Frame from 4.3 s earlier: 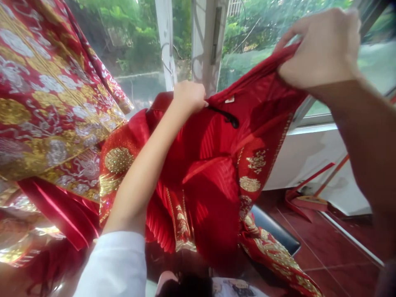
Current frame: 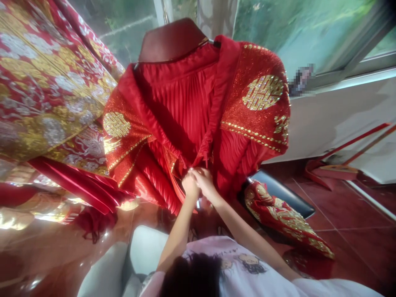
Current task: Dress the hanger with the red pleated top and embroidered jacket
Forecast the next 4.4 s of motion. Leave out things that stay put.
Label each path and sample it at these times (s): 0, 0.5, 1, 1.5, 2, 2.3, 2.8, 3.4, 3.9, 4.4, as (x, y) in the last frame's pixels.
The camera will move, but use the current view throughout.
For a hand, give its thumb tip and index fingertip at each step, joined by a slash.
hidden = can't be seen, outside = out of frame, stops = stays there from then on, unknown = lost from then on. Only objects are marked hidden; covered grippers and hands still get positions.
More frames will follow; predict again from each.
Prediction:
red pleated top with gold trim: (199, 136) (200, 135) (201, 133) (198, 139) (193, 139) (192, 139) (193, 141) (192, 140) (194, 137) (195, 137)

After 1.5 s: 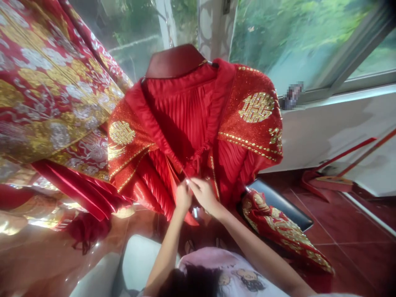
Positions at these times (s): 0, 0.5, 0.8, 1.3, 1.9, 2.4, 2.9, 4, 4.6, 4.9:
red pleated top with gold trim: (197, 147) (193, 147) (192, 146) (193, 148) (191, 148) (193, 145) (194, 145) (191, 155) stops
left hand: (187, 183)/(192, 183) (183, 180)/(188, 185) (191, 189)/(198, 195) (174, 187)/(179, 185) (185, 174)/(181, 176) (179, 181)/(173, 180) (172, 188)/(161, 186) (155, 143)/(152, 141) (183, 141)/(183, 144) (173, 127)/(164, 124)
right hand: (186, 178)/(189, 189) (196, 169)/(197, 167) (189, 178)/(189, 183) (188, 184)/(191, 185) (190, 187)/(190, 192) (186, 186)/(187, 192) (187, 185)/(189, 191) (216, 138)/(213, 143) (204, 127)/(201, 138) (201, 116)/(200, 118)

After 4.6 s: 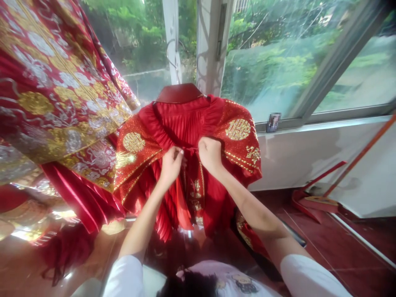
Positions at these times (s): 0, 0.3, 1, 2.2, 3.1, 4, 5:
left hand: (184, 152)/(183, 155) (178, 139)/(171, 136) (152, 126)/(154, 127) (172, 135)/(173, 137) (174, 133)/(175, 132) (170, 130)/(168, 131) (140, 104)/(135, 120)
right hand: (202, 142)/(200, 151) (200, 133)/(199, 134) (202, 142)/(196, 144) (198, 129)/(198, 130) (198, 124)/(198, 126) (202, 124)/(202, 116) (227, 98)/(234, 109)

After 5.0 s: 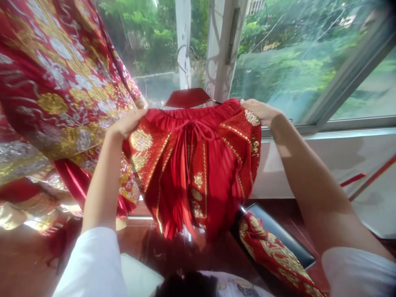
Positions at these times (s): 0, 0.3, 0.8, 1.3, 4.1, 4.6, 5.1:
red pleated top with gold trim: (193, 165) (195, 165) (198, 153) (176, 167) stops
red jacket with gold phoenix embroidery: (272, 254) (272, 254) (272, 254) (276, 260) (42, 182) (100, 160) (125, 137)
left hand: (148, 106)/(142, 122) (149, 111)/(142, 127) (155, 122)/(142, 116) (257, 233)/(250, 220) (20, 148)/(27, 146) (122, 135)/(122, 130) (158, 144)/(152, 141)
right hand: (236, 103)/(242, 114) (238, 105)/(235, 109) (247, 114)/(242, 114) (249, 225)/(250, 210) (108, 141)/(108, 139) (149, 106)/(140, 105) (164, 106)/(164, 106)

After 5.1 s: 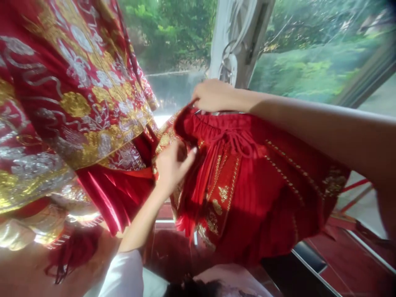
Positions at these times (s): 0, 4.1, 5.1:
red jacket with gold phoenix embroidery: (173, 144) (215, 121) (243, 156)
left hand: (193, 150)/(184, 146) (256, 76)/(266, 73) (252, 176)/(252, 171)
right hand: (198, 107)/(194, 107) (328, 82)/(315, 83) (265, 177)/(251, 171)

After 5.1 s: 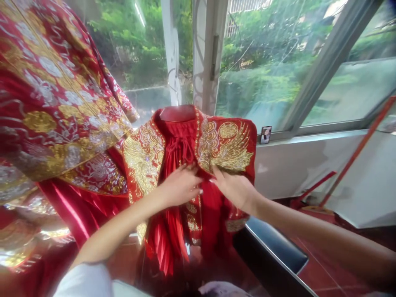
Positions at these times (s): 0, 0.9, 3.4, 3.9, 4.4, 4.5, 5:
red jacket with gold phoenix embroidery: (198, 161) (185, 165) (195, 157) (189, 159) (191, 153) (191, 153) (190, 158)
right hand: (216, 177)/(209, 173) (209, 117)/(208, 119) (223, 183)/(219, 178) (186, 174)/(186, 170) (211, 221)/(218, 220) (217, 226)/(226, 224) (207, 232)/(210, 225)

